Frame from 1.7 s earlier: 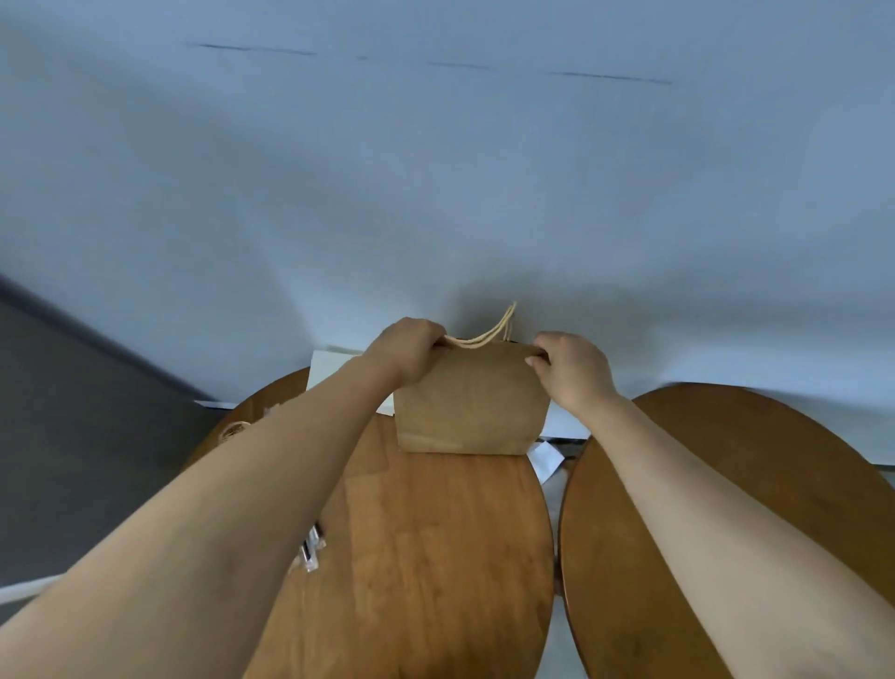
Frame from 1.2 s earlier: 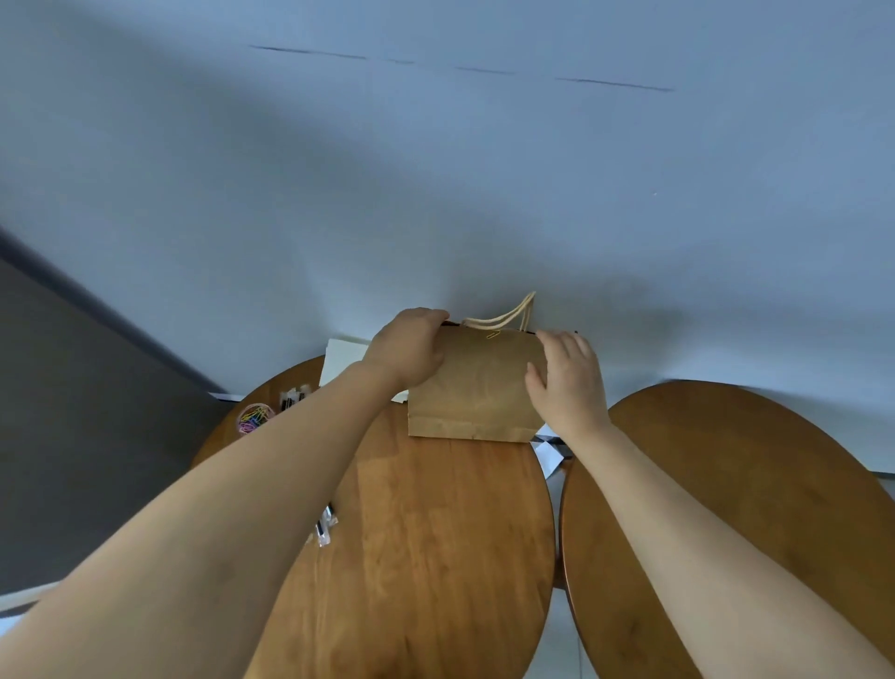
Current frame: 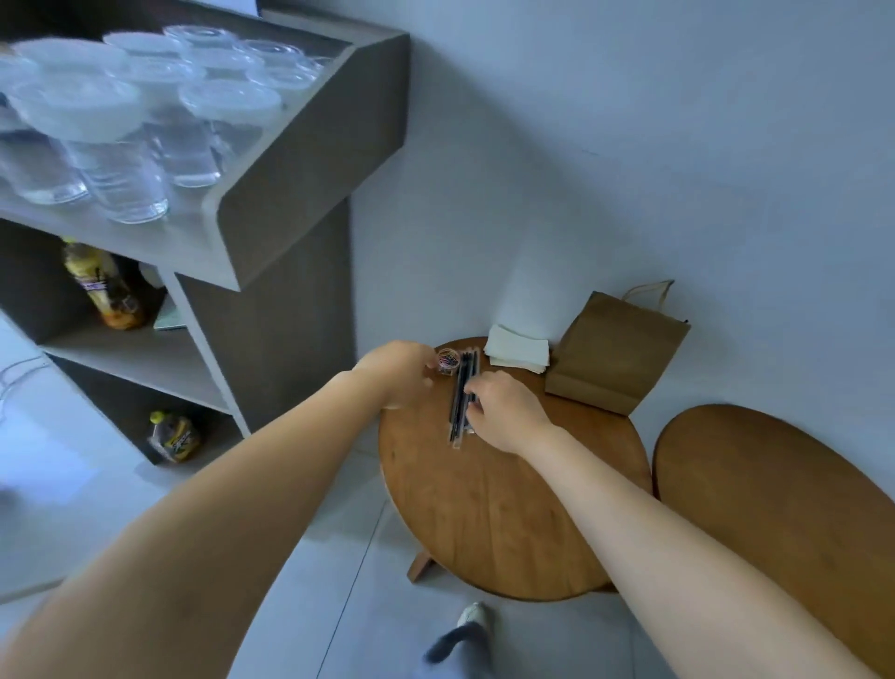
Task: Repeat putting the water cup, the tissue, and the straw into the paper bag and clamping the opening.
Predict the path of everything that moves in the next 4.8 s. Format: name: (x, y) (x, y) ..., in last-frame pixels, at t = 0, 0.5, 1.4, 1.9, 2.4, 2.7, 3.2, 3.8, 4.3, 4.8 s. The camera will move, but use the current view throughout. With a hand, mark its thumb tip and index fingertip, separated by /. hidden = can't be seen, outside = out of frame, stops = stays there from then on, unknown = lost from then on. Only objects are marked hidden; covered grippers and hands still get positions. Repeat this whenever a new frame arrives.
brown paper bag with a ragged rim: hidden outside outside outside outside outside outside outside (10, 506) (228, 450)
left hand: (427, 373)/(434, 358) (234, 365)/(245, 350) outside outside outside outside outside outside (76, 467)/(80, 455) (150, 507)/(325, 446)
right hand: (472, 394)/(467, 390) (251, 370)/(249, 357) outside outside outside outside outside (54, 374)/(96, 360) (109, 395)/(212, 434) (322, 440)/(341, 419)

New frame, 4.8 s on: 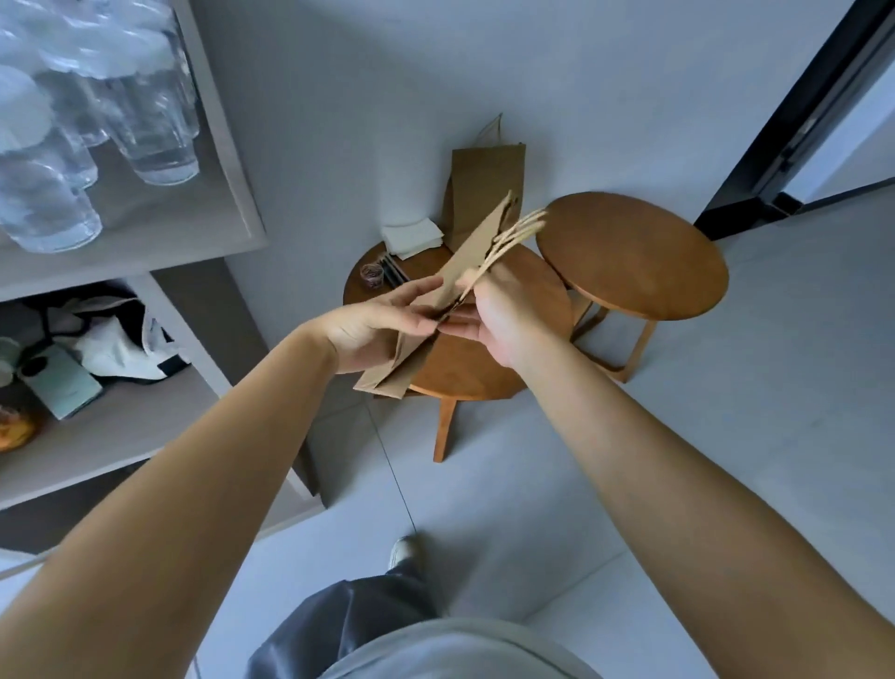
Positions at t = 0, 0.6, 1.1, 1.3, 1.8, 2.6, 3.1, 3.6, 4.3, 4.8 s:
brown paper bag with a ragged rim: (436, 301) (459, 262) (464, 260) (460, 263) (442, 300) (449, 304) (456, 299) (456, 312) stops
clear lidded water cup: (31, 168) (31, 168) (31, 168) (31, 168) (31, 168) (31, 168) (31, 168) (31, 168) outside (31, 168)
left hand: (444, 341)/(455, 290) (467, 245)/(472, 242) (392, 255)/(395, 257) (390, 254)/(393, 261) (399, 254)/(397, 282) (426, 261)/(412, 289) (426, 241)/(419, 264) (287, 223)/(294, 247) (69, 199)/outside (98, 204)/(21, 181)
right hand: (459, 281)/(450, 270) (462, 247)/(457, 248) (530, 234)/(526, 244) (528, 241)/(530, 245) (495, 276)/(493, 279) (475, 261)/(486, 266) (475, 234)/(467, 231) (299, 188)/(288, 190) outside outside/(33, 118)

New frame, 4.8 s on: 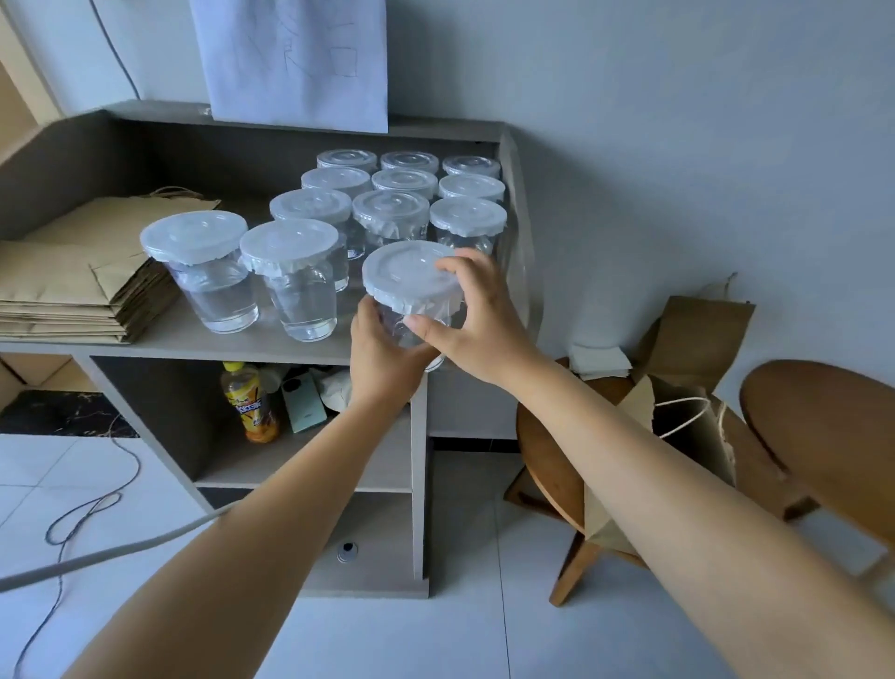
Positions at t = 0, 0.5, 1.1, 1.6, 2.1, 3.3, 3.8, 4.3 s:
brown paper bag with a ragged rim: (664, 455) (664, 455) (659, 483) (633, 459) (631, 458) (633, 456) (637, 471) (619, 463)
clear lidded water cup: (414, 297) (705, 439) (807, 435) (763, 366) (741, 352) (656, 436) (651, 451) (661, 451)
left hand: (450, 333)/(403, 303) (711, 478)/(659, 408) (697, 477)/(670, 444) (668, 482)/(624, 434) (641, 462)/(620, 400) (624, 415)/(622, 380) stops
right hand: (407, 319)/(435, 270) (679, 454)/(706, 347) (785, 444)/(797, 361) (746, 377)/(765, 313) (723, 362)/(745, 311) (663, 460)/(641, 406) (659, 468)/(640, 420) (660, 400)/(654, 391)

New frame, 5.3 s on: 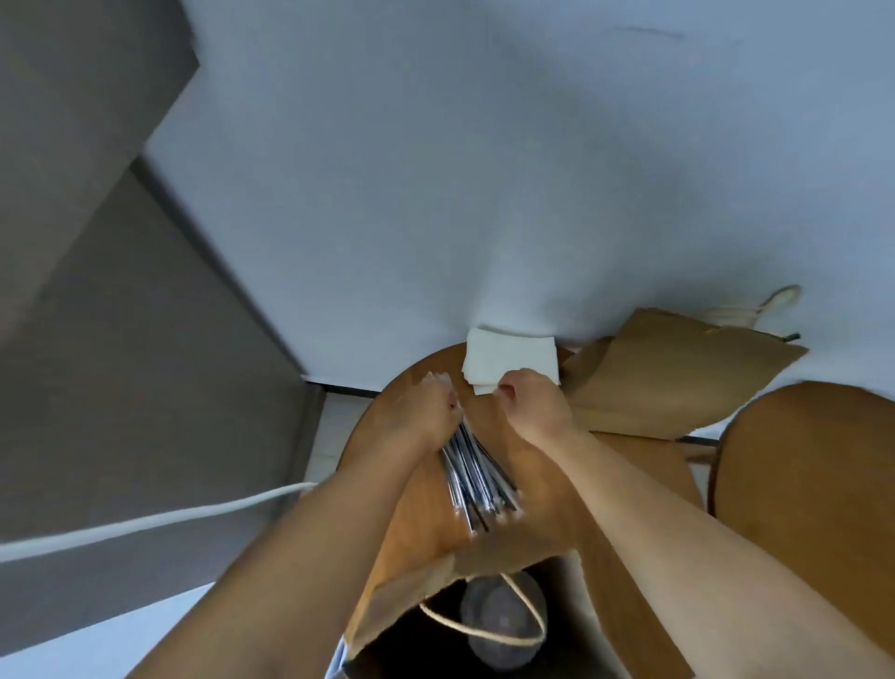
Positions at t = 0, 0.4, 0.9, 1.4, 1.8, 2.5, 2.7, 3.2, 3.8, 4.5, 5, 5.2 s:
brown paper bag with a ragged rim: (475, 609) (475, 609) (475, 609) (475, 609) (475, 609) (475, 609) (475, 609) (475, 609) (475, 609) (475, 609) (478, 587) (471, 598)
white tissue sheet: (510, 354) (510, 354) (509, 352) (447, 380) (402, 388) (402, 414) (431, 467) (523, 486) (560, 614) outside outside outside
wrapped black straw: hidden hidden hidden hidden hidden (454, 423) (474, 445) (547, 496) (534, 577) (677, 671) outside outside
left hand: (455, 399)/(455, 398) (453, 379)/(448, 393) (450, 375)/(444, 394) (446, 371)/(444, 372) (386, 378)/(394, 384) (415, 390)/(417, 391) (459, 425)/(465, 431) (493, 442)/(504, 419) (555, 620)/(561, 580) (457, 629)/(451, 617) outside/(411, 594) outside/(409, 601)
right hand: (501, 383)/(501, 391) (487, 365)/(489, 359) (497, 364)/(493, 361) (451, 407)/(450, 402) (436, 441)/(450, 431) (441, 386)/(438, 386) (450, 424)/(450, 426) (544, 434)/(551, 433) (577, 547)/(612, 468) (752, 671)/outside outside outside

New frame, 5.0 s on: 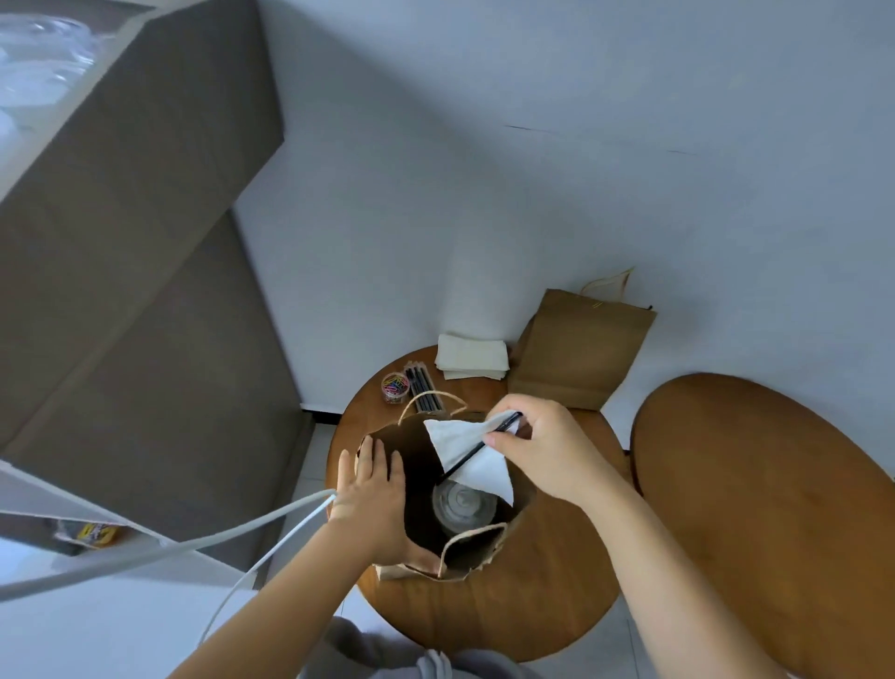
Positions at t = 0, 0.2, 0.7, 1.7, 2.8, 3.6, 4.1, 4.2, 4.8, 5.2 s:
white tissue sheet: (473, 455) (424, 487) hidden hidden hidden hidden hidden hidden hidden hidden
wrapped black straw: (473, 452) (426, 487) hidden hidden hidden hidden (428, 558) (428, 558) hidden hidden
left hand: (441, 552)/(398, 442) (444, 549)/(396, 445) (403, 462)/(402, 429) (368, 379)/(367, 390) (377, 390)/(382, 401) (377, 434)/(370, 413) (389, 546)/(348, 439) (393, 558)/(354, 446) (402, 492)/(404, 483) (408, 478)/(404, 475)
right hand: (481, 429)/(479, 433) (430, 466)/(426, 467) (448, 451)/(439, 458) (397, 370)/(397, 378) (397, 368)/(386, 365) (507, 394)/(502, 376) (511, 501)/(505, 435) (507, 522)/(512, 448) (504, 480)/(517, 484) (508, 479)/(523, 463)

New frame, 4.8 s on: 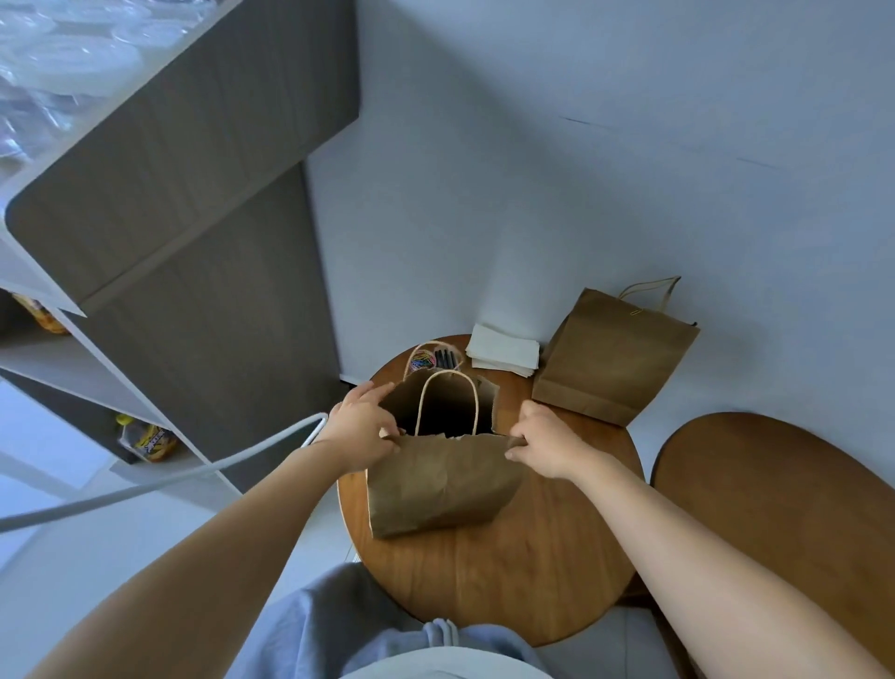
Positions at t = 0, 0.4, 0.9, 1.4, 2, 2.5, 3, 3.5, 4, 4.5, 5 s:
brown paper bag with a ragged rim: (441, 462) (446, 474) (445, 479) (445, 487) (443, 486) (439, 490) stops
left hand: (400, 440)/(404, 435) (407, 428)/(406, 427) (412, 439)/(409, 437) (452, 453)/(449, 425) (453, 435)/(444, 441) (448, 438)/(447, 441) (443, 445)/(444, 448) (448, 442)/(447, 445) (445, 441)/(438, 452) (443, 438)/(437, 449) (444, 438)/(445, 451)
right hand: (499, 452)/(511, 459) (503, 451)/(522, 441) (496, 451)/(507, 435) (497, 438)/(504, 429) (542, 464)/(523, 455) (462, 436)/(449, 428) (462, 435)/(456, 432) (465, 444)/(456, 438) (463, 434)/(445, 430) (466, 423)/(444, 419) (464, 426)/(449, 423)

